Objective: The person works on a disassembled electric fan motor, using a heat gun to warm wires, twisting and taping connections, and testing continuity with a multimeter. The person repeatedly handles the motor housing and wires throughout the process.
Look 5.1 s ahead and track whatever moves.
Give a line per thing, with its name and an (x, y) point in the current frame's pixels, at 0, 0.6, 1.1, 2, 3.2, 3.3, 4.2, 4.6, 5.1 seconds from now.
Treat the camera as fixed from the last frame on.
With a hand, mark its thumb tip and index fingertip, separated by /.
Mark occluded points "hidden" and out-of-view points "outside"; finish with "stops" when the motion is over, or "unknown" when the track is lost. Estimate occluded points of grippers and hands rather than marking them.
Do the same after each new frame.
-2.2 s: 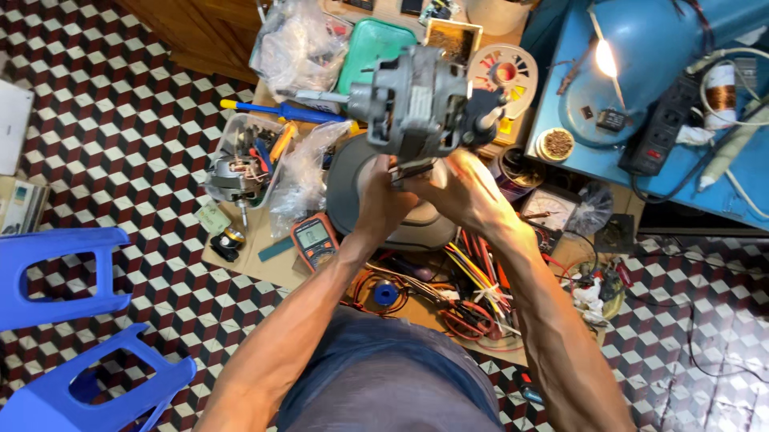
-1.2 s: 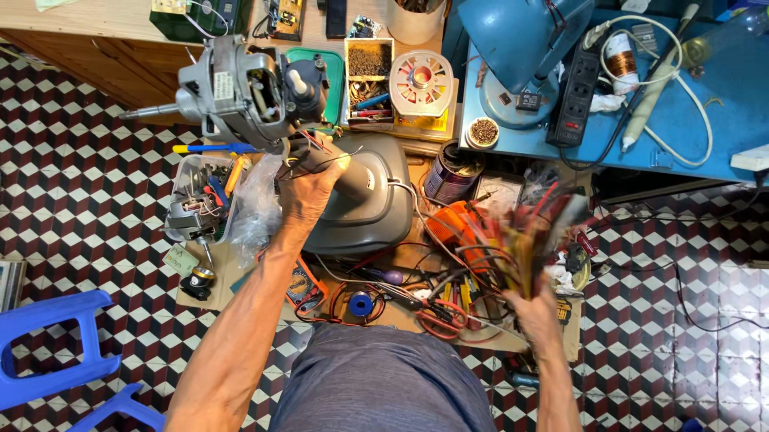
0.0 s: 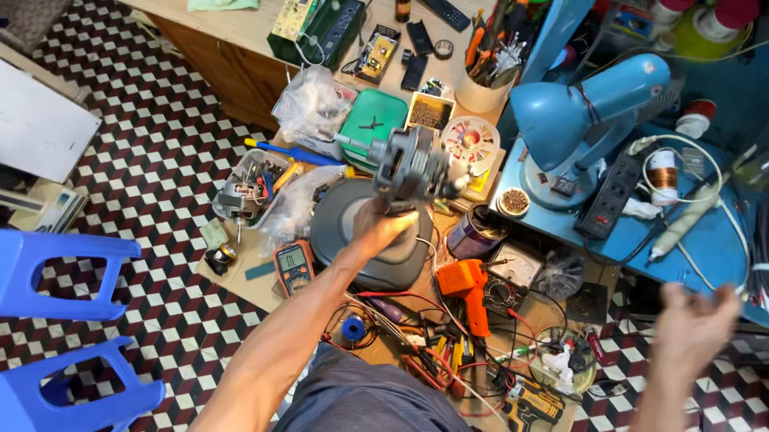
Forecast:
grey table fan with exposed motor: (387, 210) (387, 198) (387, 194) (392, 190) stops
left hand: (400, 205)/(387, 191) (416, 203)/(397, 179) (416, 203)/(400, 182) (366, 220)/(361, 202) (372, 200)/(385, 206) (374, 200)/(385, 204) (365, 196)/(376, 198) (365, 192)/(374, 199) (363, 201)/(368, 201)
right hand: (666, 291)/(716, 289) (509, 342)/(527, 332) (468, 358)/(479, 346) (429, 328)/(437, 313) (439, 211)/(435, 199) (443, 204)/(438, 196) (433, 221)/(430, 223) (441, 252)/(437, 253) (494, 277)/(485, 279)

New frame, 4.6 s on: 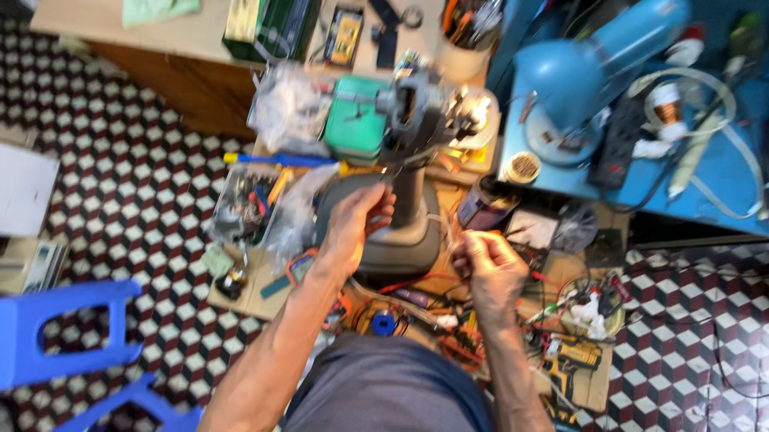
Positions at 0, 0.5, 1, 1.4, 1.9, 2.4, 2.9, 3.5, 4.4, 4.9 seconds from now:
left hand: (377, 192)/(387, 196) (376, 200)/(380, 198) (338, 202)/(356, 206) (378, 224)/(400, 229) (397, 252)/(404, 248) (390, 243)/(384, 231) (386, 182)/(373, 165) (385, 185)/(394, 177) (398, 187)/(408, 187) (407, 187)/(409, 184)
right hand: (470, 237)/(465, 238) (527, 250)/(517, 254) (589, 275)/(545, 268) (538, 271)/(572, 263) (484, 264)/(485, 243) (448, 201)/(446, 183) (441, 172)/(438, 157) (429, 174)/(427, 170) (430, 201)/(423, 196) (433, 201)/(429, 193)

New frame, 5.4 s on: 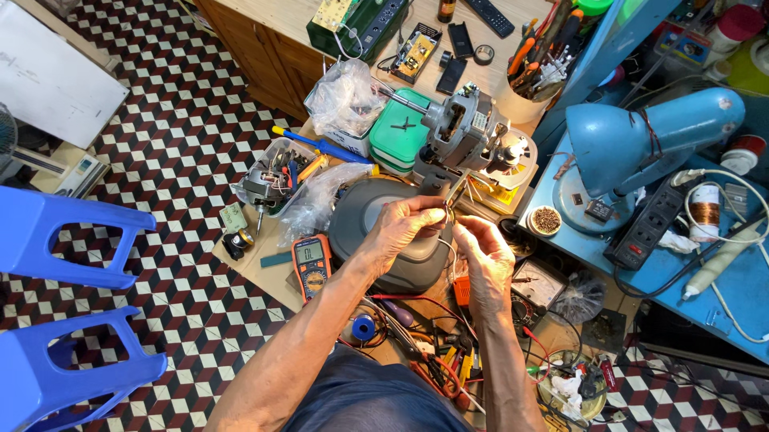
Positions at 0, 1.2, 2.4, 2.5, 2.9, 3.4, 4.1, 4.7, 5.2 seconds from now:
white power cord with plug: (439, 366) (439, 366) (439, 366) (439, 366) (439, 366) (439, 366) (439, 366) (439, 366) (467, 330)
left hand: (438, 210)/(444, 205) (438, 202)/(440, 201) (396, 229)/(404, 225) (376, 231)/(382, 227) (347, 260)/(367, 235) (353, 264)/(372, 232) stops
right hand: (458, 231)/(459, 222) (504, 263)/(499, 255) (411, 373)/(409, 366) (410, 371)/(409, 364) (396, 361)/(396, 356) (395, 325)/(387, 330) (443, 351)/(444, 348) (471, 338)/(468, 335) (462, 343)/(459, 342)

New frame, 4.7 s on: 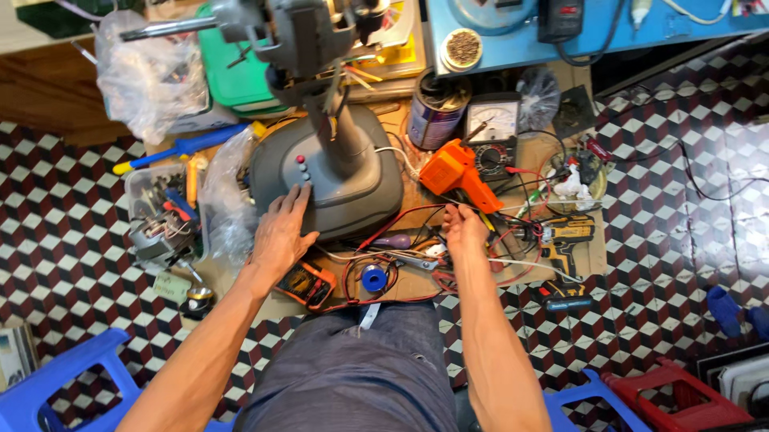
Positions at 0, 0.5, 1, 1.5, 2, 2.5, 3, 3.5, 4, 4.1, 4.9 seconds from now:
white power cord with plug: (495, 260) (452, 210) (419, 239) (443, 247) (476, 274) (472, 263) (455, 274) (433, 298) (487, 291) (473, 286) (325, 411)
left hand: (315, 237)/(306, 183) (313, 237)/(303, 183) (339, 234)/(339, 188) (388, 240)/(392, 231) (415, 267)/(436, 246) (300, 219)/(302, 198) (341, 292)/(343, 286) (394, 265)/(404, 253) (388, 262)/(396, 260) (379, 266)/(390, 258) (322, 316)/(324, 302)
right hand: (462, 203)/(458, 202) (458, 213)/(455, 214) (420, 234)/(417, 234) (493, 224)/(482, 217) (491, 244)/(482, 234) (472, 261)/(474, 256) (483, 287)/(495, 283) (554, 300)/(553, 302) (651, 269)/(649, 270) (643, 248)/(641, 246) (419, 281)/(414, 263)

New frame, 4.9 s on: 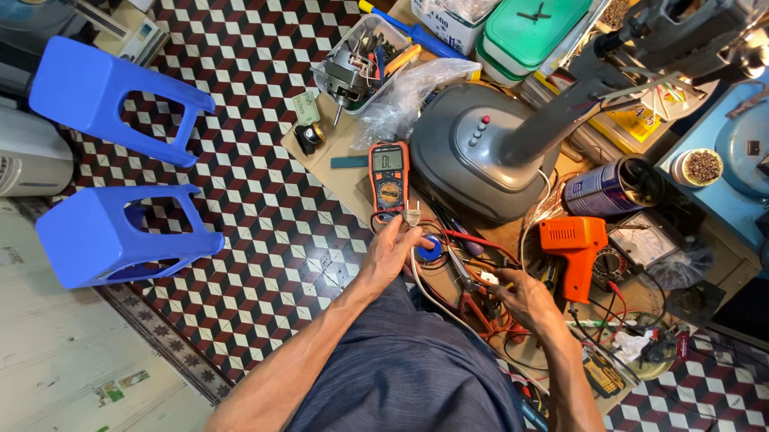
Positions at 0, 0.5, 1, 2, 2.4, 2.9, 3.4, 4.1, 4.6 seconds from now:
white power cord with plug: (427, 292) (372, 275) (389, 295) (452, 326) (485, 345) (529, 352) (529, 360) (538, 377) (544, 368)
red multimeter probe: (469, 238) (469, 238) (469, 238) (469, 238) (469, 238) (469, 238) (469, 238) (552, 330) (567, 282)
black multimeter probe: (447, 223) (447, 223) (447, 223) (567, 285) hidden hidden hidden hidden (577, 427)
left hand: (416, 230)/(419, 223) (327, 187)/(337, 179) (359, 218)/(371, 221) (456, 269)/(464, 268) (501, 292)/(502, 296) (579, 296)/(572, 304) (585, 299)/(585, 307) (596, 328)/(594, 342) (598, 316)/(603, 326)
right hand: (490, 282)/(495, 267) (489, 306)/(491, 295) (495, 285)/(497, 277) (551, 316)/(564, 306) (590, 330)/(588, 321) (586, 319)/(571, 325) (620, 325)/(601, 318) (594, 384)/(583, 372) outside

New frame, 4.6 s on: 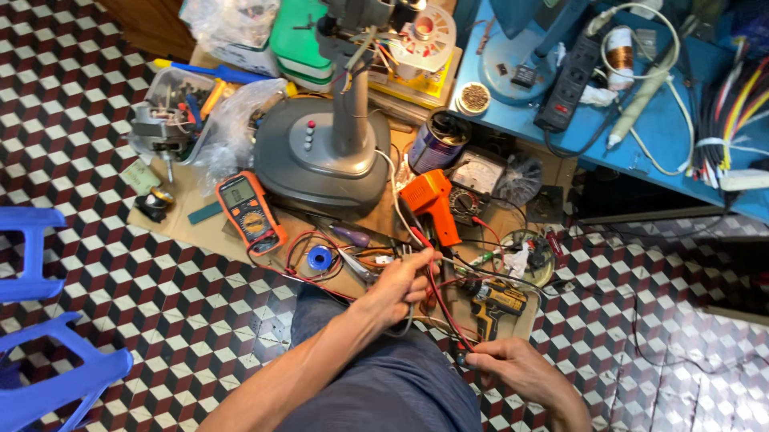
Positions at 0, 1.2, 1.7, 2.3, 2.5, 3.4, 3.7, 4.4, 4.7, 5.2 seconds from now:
white power cord with plug: (408, 314) (311, 207) (307, 221) (287, 251) (283, 251) (328, 194) (336, 195) (335, 195) (326, 196) (297, 194)
red multimeter probe: (424, 242) (408, 309) (396, 242) (390, 237) (392, 232) (392, 224) (376, 231) (370, 234) (376, 235) (361, 235)
black multimeter probe: (459, 352) (348, 240) (327, 257) (338, 239) (346, 238) (376, 214) (369, 212) (367, 216) (365, 220) (305, 234)
left hand: (428, 252)/(438, 259) (328, 194)/(347, 202) (323, 217)/(333, 227) (295, 189)/(300, 164) (294, 191)/(301, 167) (330, 182)/(346, 180) (346, 191)/(355, 190) (340, 184)/(348, 194) (334, 183)/(342, 192) (299, 180)/(309, 187)
right hand: (472, 357)/(477, 375) (364, 244)/(348, 259) (343, 240)/(339, 237) (344, 231)/(340, 233) (347, 224)/(350, 234) (365, 210)/(362, 209) (354, 216)/(351, 218) (353, 221)/(351, 221) (351, 226)/(351, 227) (345, 135)/(343, 128)

